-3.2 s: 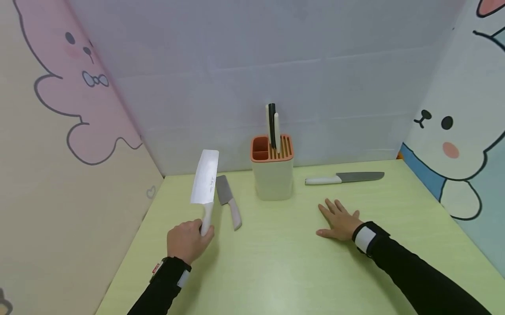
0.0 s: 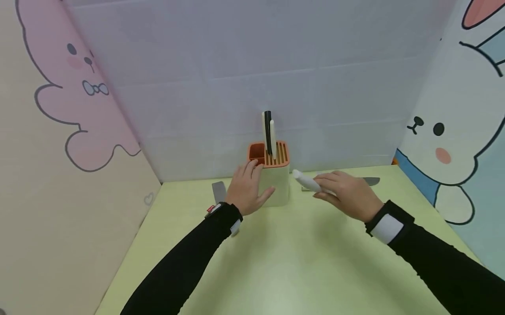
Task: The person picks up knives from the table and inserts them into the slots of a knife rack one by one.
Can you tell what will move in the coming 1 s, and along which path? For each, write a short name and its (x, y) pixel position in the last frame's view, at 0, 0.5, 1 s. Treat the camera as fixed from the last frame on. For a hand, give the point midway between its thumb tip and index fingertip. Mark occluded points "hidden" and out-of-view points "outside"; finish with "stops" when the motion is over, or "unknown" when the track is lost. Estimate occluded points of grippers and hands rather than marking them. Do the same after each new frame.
white cleaver: (319, 187) (317, 125) (310, 99)
left hand: (267, 176) (281, 175) (280, 175)
right hand: (314, 191) (311, 132) (302, 101)

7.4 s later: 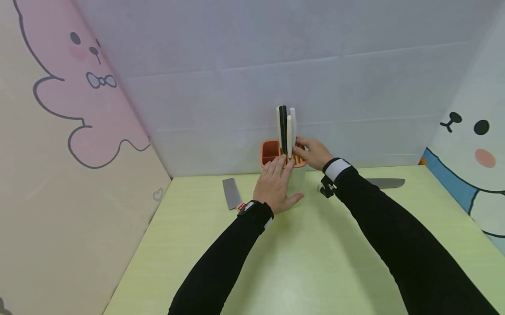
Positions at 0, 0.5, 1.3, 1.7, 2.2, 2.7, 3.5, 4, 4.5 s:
white cleaver: (294, 131) (296, 130) (294, 120) stops
chef's knife with white handle: (373, 183) (373, 183) (373, 183) (366, 176) (363, 175) (362, 176) (359, 136) (348, 110) (328, 100)
right hand: (290, 144) (291, 143) (357, 178) (349, 183) (348, 182) (350, 184) (348, 141) (338, 111) (319, 98)

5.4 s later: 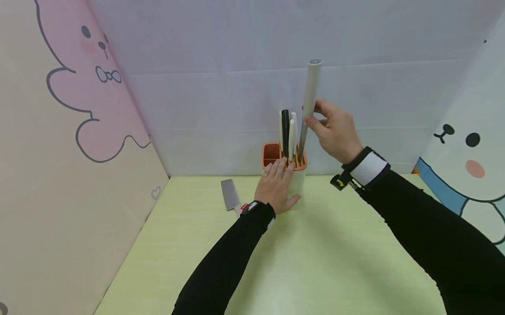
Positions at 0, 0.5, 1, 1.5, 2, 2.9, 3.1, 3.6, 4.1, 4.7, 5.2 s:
chef's knife with white handle: (308, 115) (304, 121) (300, 130) (300, 136) (300, 140) stops
right hand: (303, 112) (299, 118) (296, 128) (296, 136) (296, 144) (296, 153) (296, 154) (301, 152) (321, 171) (356, 216) (357, 224)

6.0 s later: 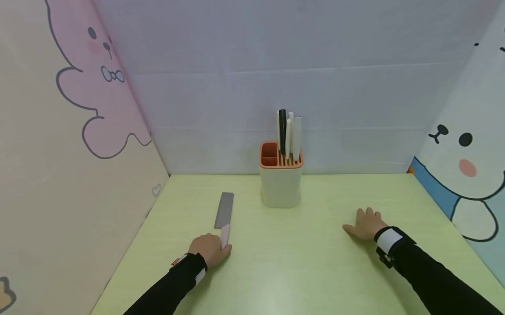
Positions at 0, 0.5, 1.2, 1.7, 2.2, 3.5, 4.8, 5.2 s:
gray cleaver with pale pink handle: (225, 219) (235, 236) (289, 249) (306, 245) (295, 248) (301, 246) (310, 216) (318, 186)
left hand: (222, 251) (218, 269) (256, 261) (273, 254) (262, 183) (281, 170) stops
right hand: (351, 223) (351, 222) (352, 222) (351, 218) (298, 238) (282, 254) (299, 218) (313, 187)

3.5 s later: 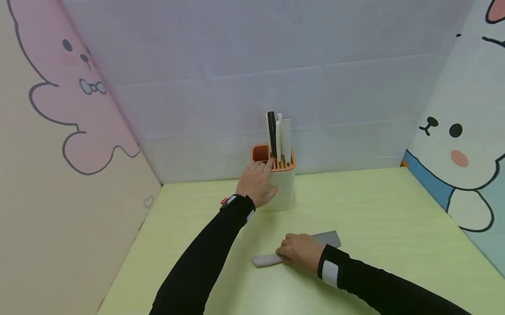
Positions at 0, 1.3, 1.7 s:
gray cleaver with pale pink handle: (298, 249) (305, 219) (311, 188)
right hand: (280, 260) (294, 222) (306, 189)

